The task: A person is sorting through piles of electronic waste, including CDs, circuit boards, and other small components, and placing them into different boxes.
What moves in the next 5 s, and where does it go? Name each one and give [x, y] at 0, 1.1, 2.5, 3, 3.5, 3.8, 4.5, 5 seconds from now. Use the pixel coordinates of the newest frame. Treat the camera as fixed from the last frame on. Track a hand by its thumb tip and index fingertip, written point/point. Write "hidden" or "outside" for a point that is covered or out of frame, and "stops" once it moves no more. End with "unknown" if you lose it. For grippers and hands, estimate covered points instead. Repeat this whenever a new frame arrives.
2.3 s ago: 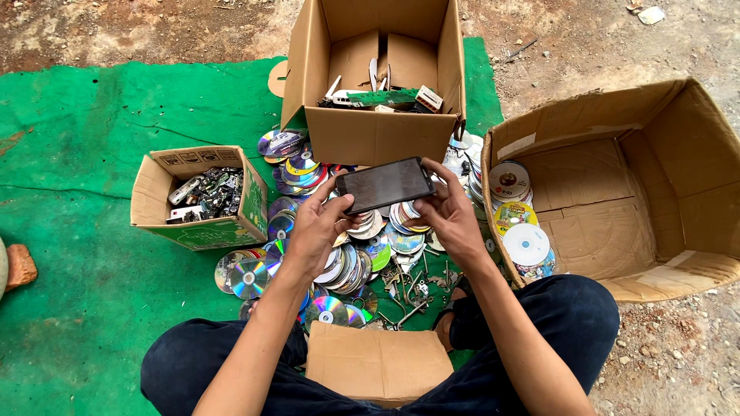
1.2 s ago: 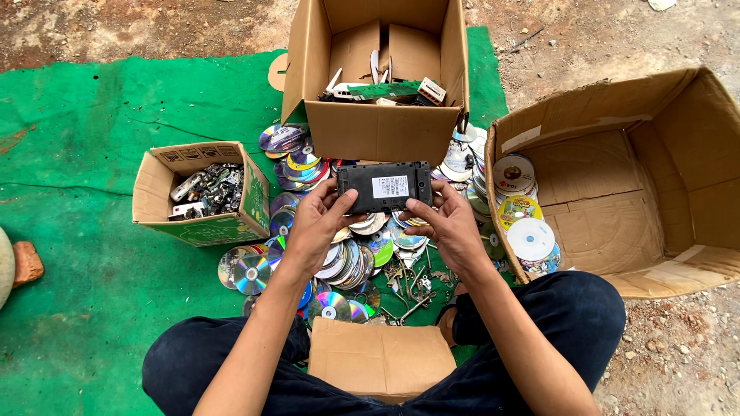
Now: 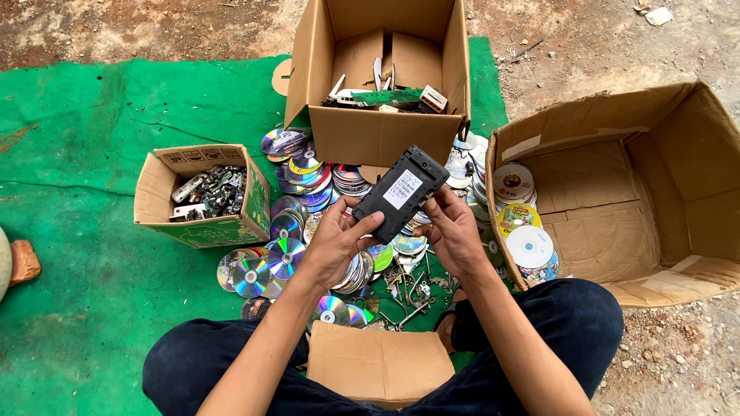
black smartphone: [401, 193] [224, 183] [186, 212] stops
black and metal component with bright green tab: hidden hidden hidden hidden [394, 197] [391, 199] [398, 202] [407, 209]
left hand: [383, 215]/[371, 208] [303, 210]/[309, 229] [349, 200]/[349, 200] [358, 198]/[358, 200] [352, 192]/[352, 196] [351, 187]/[350, 190] [383, 203]/[387, 198] [392, 214]/[391, 201]
right hand: [426, 197]/[421, 178] [232, 175]/[233, 164] [422, 268]/[421, 263] [407, 235]/[408, 236] [384, 195]/[391, 199] [391, 204]/[395, 208] [408, 214]/[411, 192] [429, 211]/[421, 203]

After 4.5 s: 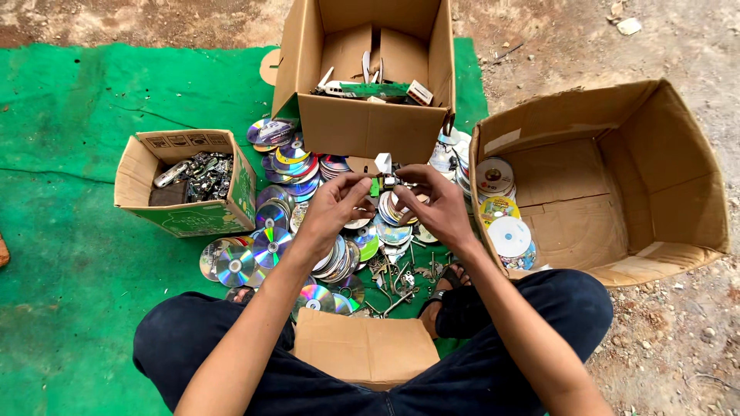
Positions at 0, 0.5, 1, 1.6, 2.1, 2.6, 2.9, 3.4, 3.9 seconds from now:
black and metal component with bright green tab: [384, 180] [392, 188] [388, 187] [389, 188] [388, 190] [383, 188] [385, 189] [389, 198] [327, 171]
left hand: [369, 180]/[373, 177] [379, 191]/[378, 179] [374, 187]/[375, 174] [373, 188]/[375, 174] [376, 192]/[376, 183] [366, 189]/[367, 180] [369, 188]/[371, 175] [370, 195]/[378, 188] [323, 194]/[318, 188]
right hand: [394, 191]/[397, 171] [414, 191]/[406, 184] [412, 195]/[410, 179] [405, 199]/[410, 167] [394, 189]/[405, 173] [422, 175]/[400, 177] [406, 192]/[404, 182] [411, 203]/[412, 190] [332, 157]/[335, 156]

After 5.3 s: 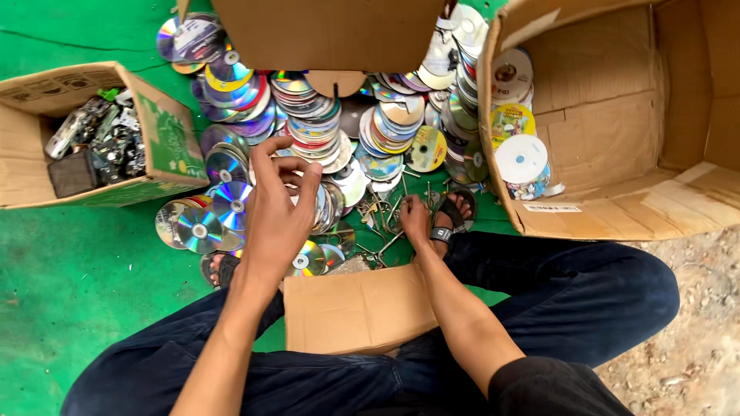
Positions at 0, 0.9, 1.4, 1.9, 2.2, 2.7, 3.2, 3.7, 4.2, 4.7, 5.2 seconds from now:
tiny metal part: hidden hidden [404, 218] [385, 188] [383, 168] [401, 173] [386, 160] [139, 131] hidden hidden hidden
left hand: [316, 167]/[288, 143] [348, 172]/[326, 136] [335, 179]/[313, 139] [328, 180]/[305, 139] [359, 180]/[348, 167] [383, 197]/[376, 172] [342, 180]/[326, 152] [292, 182]/[287, 156] [228, 195]/[264, 153] [328, 168]/[310, 145] [339, 156]/[323, 139]
right hand: [406, 200]/[404, 198] [407, 221]/[407, 213] [400, 219]/[405, 219] [389, 177]/[387, 180] [393, 163]/[388, 169] [419, 171]/[406, 156] [401, 158]/[393, 143] [131, 134]/[139, 125] [175, 120]/[166, 111] [404, 196]/[402, 190] [362, 203]/[368, 214]

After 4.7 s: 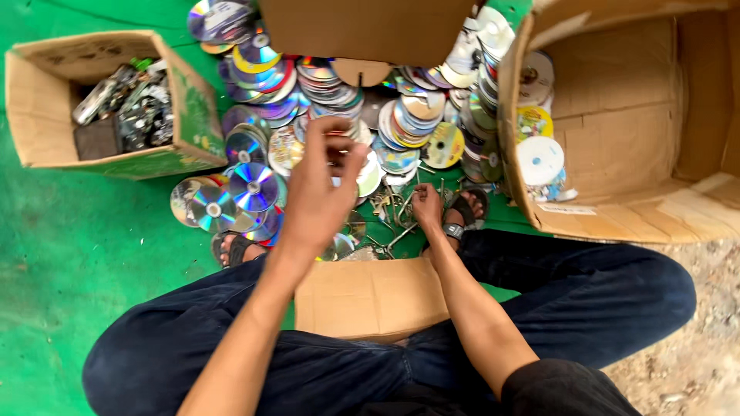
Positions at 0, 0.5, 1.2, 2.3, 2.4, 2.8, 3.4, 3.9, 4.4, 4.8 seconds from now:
small green circuit board: hidden [375, 204] [405, 182] [445, 178] [442, 175] [405, 171] [143, 81] [129, 93] stops
left hand: [361, 149]/[344, 125] [370, 140]/[355, 122] [371, 148]/[360, 132] [447, 205]/[456, 161] [443, 201]/[450, 162] [405, 188]/[393, 182] [177, 122]/[183, 97] [158, 121]/[183, 87] [312, 127]/[289, 101] [339, 126]/[327, 105]
right hand: [416, 195]/[415, 189] [375, 198]/[380, 211] [410, 187]/[408, 191] [468, 178]/[466, 167] [466, 176]/[462, 161] [407, 189]/[407, 166] [132, 88]/[139, 83] [206, 87]/[196, 81] [422, 196]/[421, 191] [422, 199]/[421, 196]

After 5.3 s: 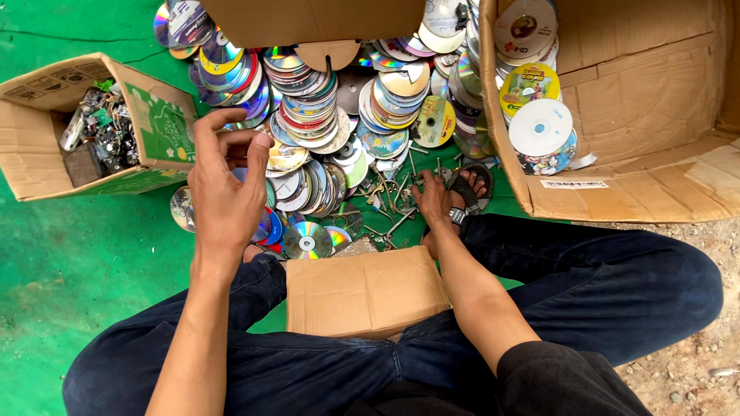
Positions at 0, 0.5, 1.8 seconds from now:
small dark gray metal piece: hidden [417, 189] [318, 159]
left hand: [260, 136]/[240, 114] [257, 133]/[232, 111] [303, 177]/[298, 155]
right hand: [414, 187]/[419, 178] [414, 200]/[420, 189] [333, 173]/[336, 142]

